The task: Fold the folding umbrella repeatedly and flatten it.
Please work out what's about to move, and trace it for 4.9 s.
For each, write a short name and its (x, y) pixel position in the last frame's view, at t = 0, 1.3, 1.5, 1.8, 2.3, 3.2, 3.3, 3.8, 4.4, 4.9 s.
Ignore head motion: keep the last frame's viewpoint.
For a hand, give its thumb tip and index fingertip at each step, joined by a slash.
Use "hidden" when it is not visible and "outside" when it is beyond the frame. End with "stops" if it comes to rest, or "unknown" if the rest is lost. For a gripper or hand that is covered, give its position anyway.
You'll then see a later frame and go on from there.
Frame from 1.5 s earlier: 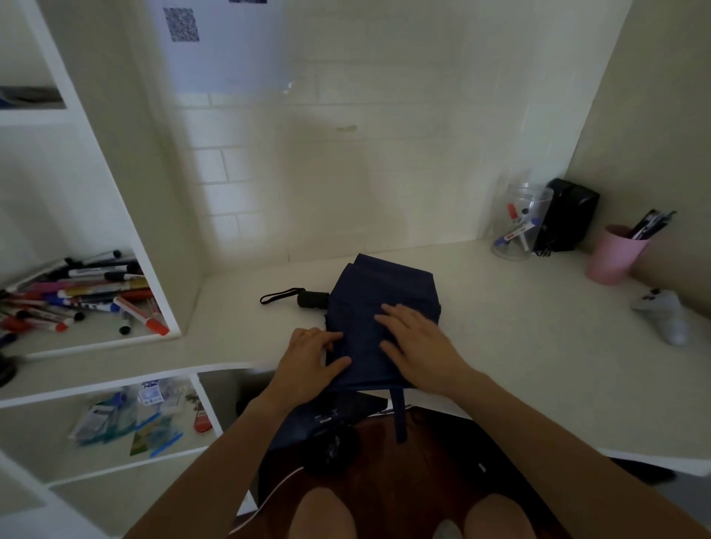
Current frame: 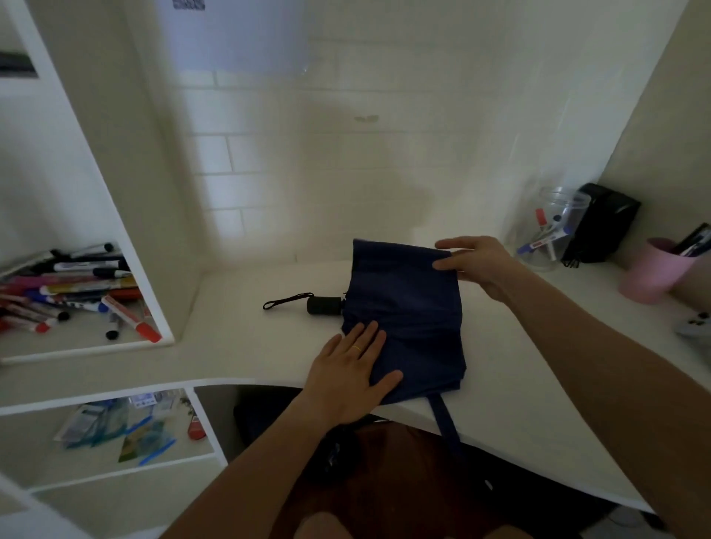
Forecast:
navy blue folding umbrella: (398, 316) (404, 340) (404, 337) (401, 335) (402, 334) (399, 340) (400, 340) (404, 361) (409, 354) (411, 356)
left hand: (397, 371)/(381, 326) (376, 365)/(374, 329) (381, 373)/(405, 340) (377, 371)/(404, 346) (396, 382)/(403, 346) (393, 385)/(402, 349) (394, 377)/(401, 350) (383, 348)/(389, 324) (392, 344)/(395, 324) (390, 366)/(397, 341)
right hand: (435, 269)/(435, 250) (464, 388)/(460, 389) (457, 387)/(448, 382) (412, 376)/(411, 336) (417, 381)/(413, 340) (423, 322)/(419, 317) (423, 328)/(421, 317) (434, 353)/(429, 335) (435, 345)/(422, 314) (454, 352)/(444, 343)

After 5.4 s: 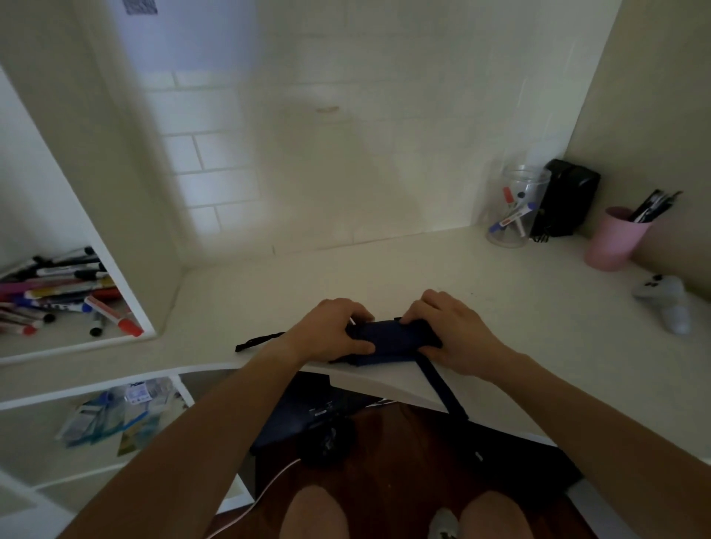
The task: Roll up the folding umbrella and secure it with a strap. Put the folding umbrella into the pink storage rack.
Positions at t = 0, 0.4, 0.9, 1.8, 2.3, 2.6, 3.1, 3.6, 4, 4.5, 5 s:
navy blue folding umbrella: (383, 339) (381, 340) (405, 343) (406, 356) (416, 327) (393, 289) (396, 297) (424, 298) (436, 292) (609, 500) outside
left hand: (374, 344)/(375, 315) (377, 350)/(369, 327) (397, 355)/(394, 327) (383, 364)/(397, 356) (444, 335)/(415, 319) (404, 251)/(410, 271) (391, 189)/(375, 221) (482, 240)/(460, 265) (560, 319)/(527, 341) (552, 480)/(553, 459) outside
right hand: (422, 349)/(407, 320) (419, 422)/(437, 383) (440, 437)/(428, 415) (440, 356)/(420, 331) (423, 324)/(405, 311) (394, 348)/(422, 293) (456, 385)/(454, 326) (490, 367)/(444, 397) (519, 387)/(493, 415) outside/(641, 432) unknown

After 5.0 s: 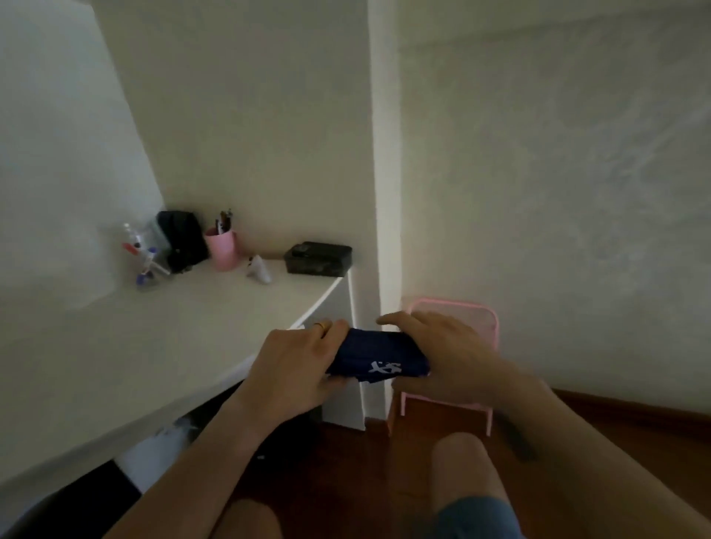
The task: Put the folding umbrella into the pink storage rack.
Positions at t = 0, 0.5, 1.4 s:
navy blue folding umbrella: (364, 355) (477, 358) (451, 350)
left hand: (350, 382)/(341, 341) (444, 362)/(434, 339) (424, 348)/(426, 346)
right hand: (392, 382)/(381, 325) (512, 377)/(503, 351) (468, 353)/(468, 345)

